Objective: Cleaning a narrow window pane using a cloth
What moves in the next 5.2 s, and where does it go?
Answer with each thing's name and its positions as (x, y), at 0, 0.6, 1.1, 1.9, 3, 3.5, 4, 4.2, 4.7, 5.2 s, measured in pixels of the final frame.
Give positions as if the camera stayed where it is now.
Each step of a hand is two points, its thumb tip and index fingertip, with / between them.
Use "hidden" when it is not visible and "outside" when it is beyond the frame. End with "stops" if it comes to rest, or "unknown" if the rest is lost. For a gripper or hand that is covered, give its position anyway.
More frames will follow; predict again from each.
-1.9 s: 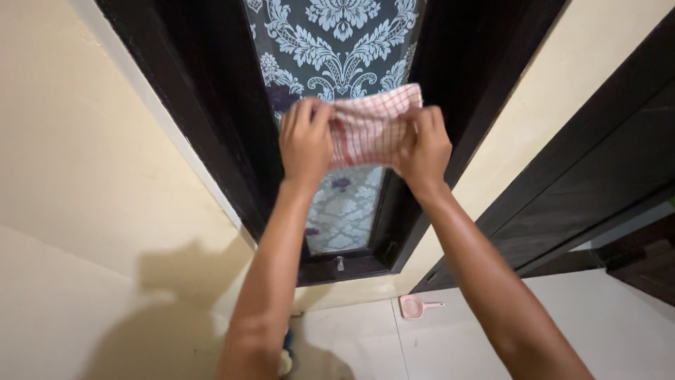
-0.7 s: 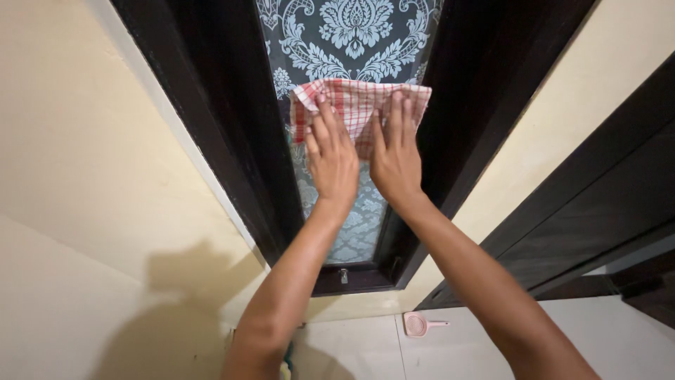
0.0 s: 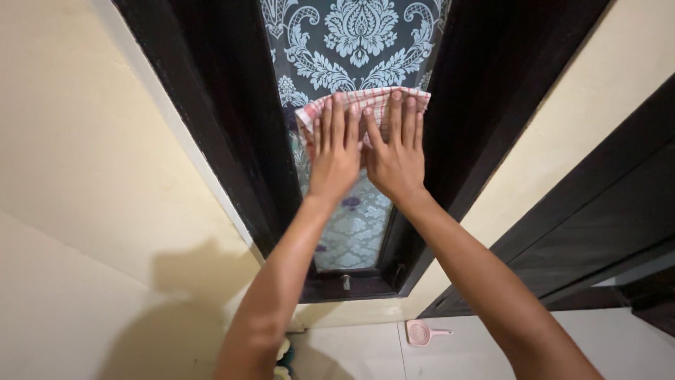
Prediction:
red and white checkered cloth: (362, 121) (360, 102) (356, 91) (358, 104) (360, 135) (357, 128) (355, 125) stops
left hand: (358, 138)/(355, 108) (359, 123)/(351, 82) (355, 121)/(350, 68) (359, 119)/(351, 86) (360, 143)/(354, 114) (358, 146)/(349, 112) (355, 146)/(349, 114) (354, 146)/(348, 113) (352, 144)/(348, 104) (348, 147)/(345, 106)
right hand: (365, 140)/(365, 108) (360, 123)/(371, 81) (352, 108)/(364, 66) (361, 118)/(367, 83) (361, 145)/(366, 115) (360, 148)/(363, 116) (358, 151)/(360, 113) (360, 154)/(359, 114) stops

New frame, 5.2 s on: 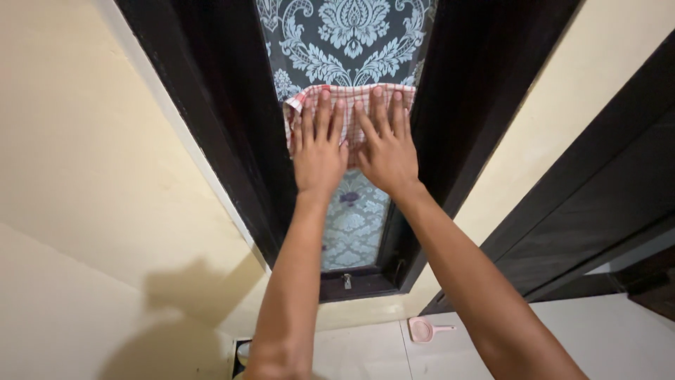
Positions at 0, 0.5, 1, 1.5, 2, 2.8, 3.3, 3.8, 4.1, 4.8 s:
red and white checkered cloth: (350, 121) (349, 118) (348, 122) (353, 118) (383, 91) (427, 106) (487, 119) (499, 105) (490, 113) (378, 119)
left hand: (347, 142)/(343, 101) (345, 136)/(340, 92) (345, 136)/(338, 94) (348, 139)/(346, 91) (385, 115)/(400, 84) (429, 129)/(446, 91) (470, 142)/(491, 86) (478, 142)/(494, 85) (469, 143)/(484, 97) (382, 137)/(364, 103)
right hand: (360, 152)/(355, 105) (349, 138)/(356, 97) (353, 147)/(353, 106) (361, 141)/(361, 98) (407, 111)/(398, 93) (442, 122)/(443, 107) (485, 133)/(495, 97) (480, 135)/(501, 95) (481, 133)/(492, 102) (383, 130)/(388, 98)

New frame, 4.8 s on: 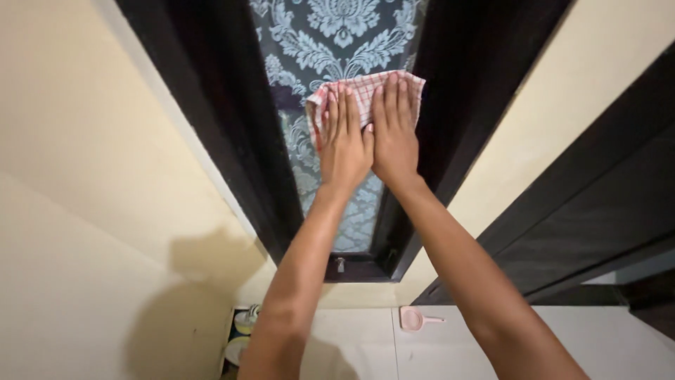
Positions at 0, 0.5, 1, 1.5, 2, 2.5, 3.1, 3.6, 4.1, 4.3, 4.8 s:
red and white checkered cloth: (365, 108) (270, 103) (230, 99) (211, 108) (230, 119) (239, 123) (239, 112) (242, 123) (235, 137) (233, 140) (230, 138)
left hand: (369, 126)/(352, 91) (276, 123)/(258, 92) (234, 129)/(221, 97) (229, 140)/(210, 106) (239, 150)/(225, 118) (217, 137)/(220, 124) (229, 127)/(233, 112) (238, 155)/(236, 129) (214, 160)/(225, 152) (201, 150)/(207, 147) (237, 152)/(204, 138)
right hand: (370, 119)/(375, 87) (278, 127)/(267, 92) (227, 132)/(219, 91) (229, 141)/(219, 101) (232, 145)/(225, 106) (241, 143)/(243, 104) (253, 143)/(252, 105) (258, 137)/(242, 115) (253, 153)/(243, 113) (253, 157)/(244, 114) (248, 143)/(245, 120)

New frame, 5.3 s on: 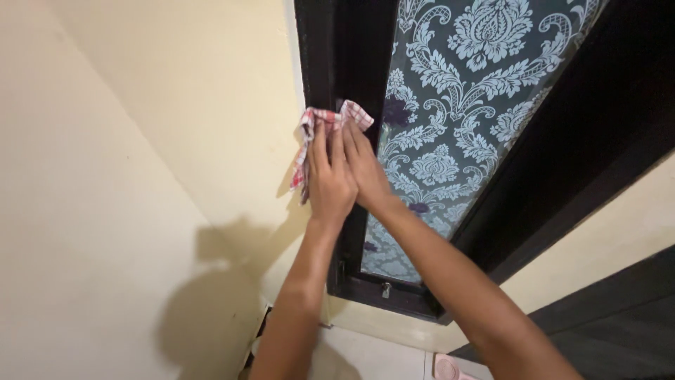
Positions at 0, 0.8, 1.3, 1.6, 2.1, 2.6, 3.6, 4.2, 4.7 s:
red and white checkered cloth: (329, 135) (353, 165) (350, 169) (350, 170) (356, 135) (352, 134) (353, 198) (373, 217) (380, 224)
left hand: (341, 152)/(339, 124) (347, 181)/(351, 159) (344, 188)/(350, 167) (343, 190)/(348, 169) (353, 156)/(354, 131) (347, 163)/(350, 138) (346, 217)/(351, 208) (372, 223)/(379, 216) (381, 230)/(381, 213)
right hand: (335, 157)/(338, 122) (353, 173)/(350, 152) (354, 176)/(349, 156) (357, 177)/(351, 158) (355, 151)/(360, 119) (355, 140)/(352, 120) (361, 211)/(359, 191) (378, 228)/(382, 216) (386, 234)/(387, 218)

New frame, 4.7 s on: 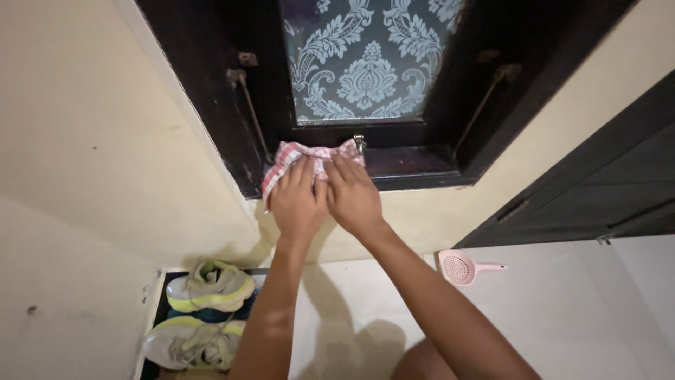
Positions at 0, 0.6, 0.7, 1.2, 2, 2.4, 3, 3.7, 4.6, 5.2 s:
red and white checkered cloth: (316, 169) (318, 171) (322, 170) (345, 172) (376, 170) (388, 167) (400, 165) (495, 92) (543, 45) outside
left hand: (320, 176)/(314, 156) (324, 181)/(324, 160) (326, 184)/(329, 160) (346, 188)/(349, 163) (377, 189)/(379, 161) (386, 185)/(395, 160) (406, 175)/(413, 170) (479, 135)/(487, 90) (509, 88)/(533, 32) (557, 30)/outside
right hand: (327, 180)/(323, 159) (333, 186)/(334, 161) (340, 187)/(340, 162) (352, 187)/(363, 164) (383, 182)/(389, 158) (397, 182)/(410, 155) (430, 183)/(421, 169) (492, 120)/(504, 83) (524, 82)/(556, 34) (548, 28)/outside

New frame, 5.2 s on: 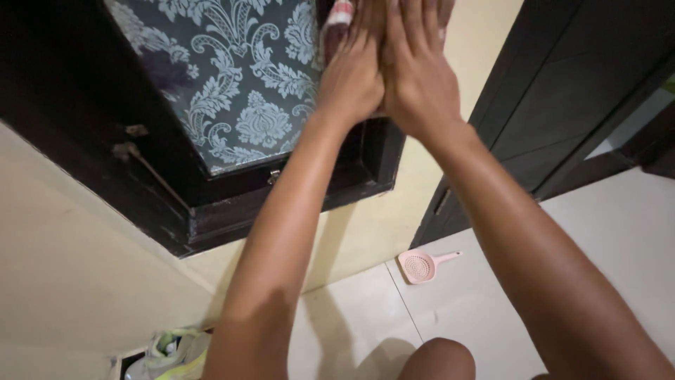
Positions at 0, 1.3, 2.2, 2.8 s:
red and white checkered cloth: (382, 26) (320, 68) (300, 56) (254, 47)
left hand: (389, 55)/(380, 7) (324, 95)/(321, 55) (291, 84)/(292, 36) (252, 83)/(231, 13)
right hand: (378, 55)/outside (326, 109)/(331, 60) (315, 106)/(305, 50) (284, 98)/(250, 30)

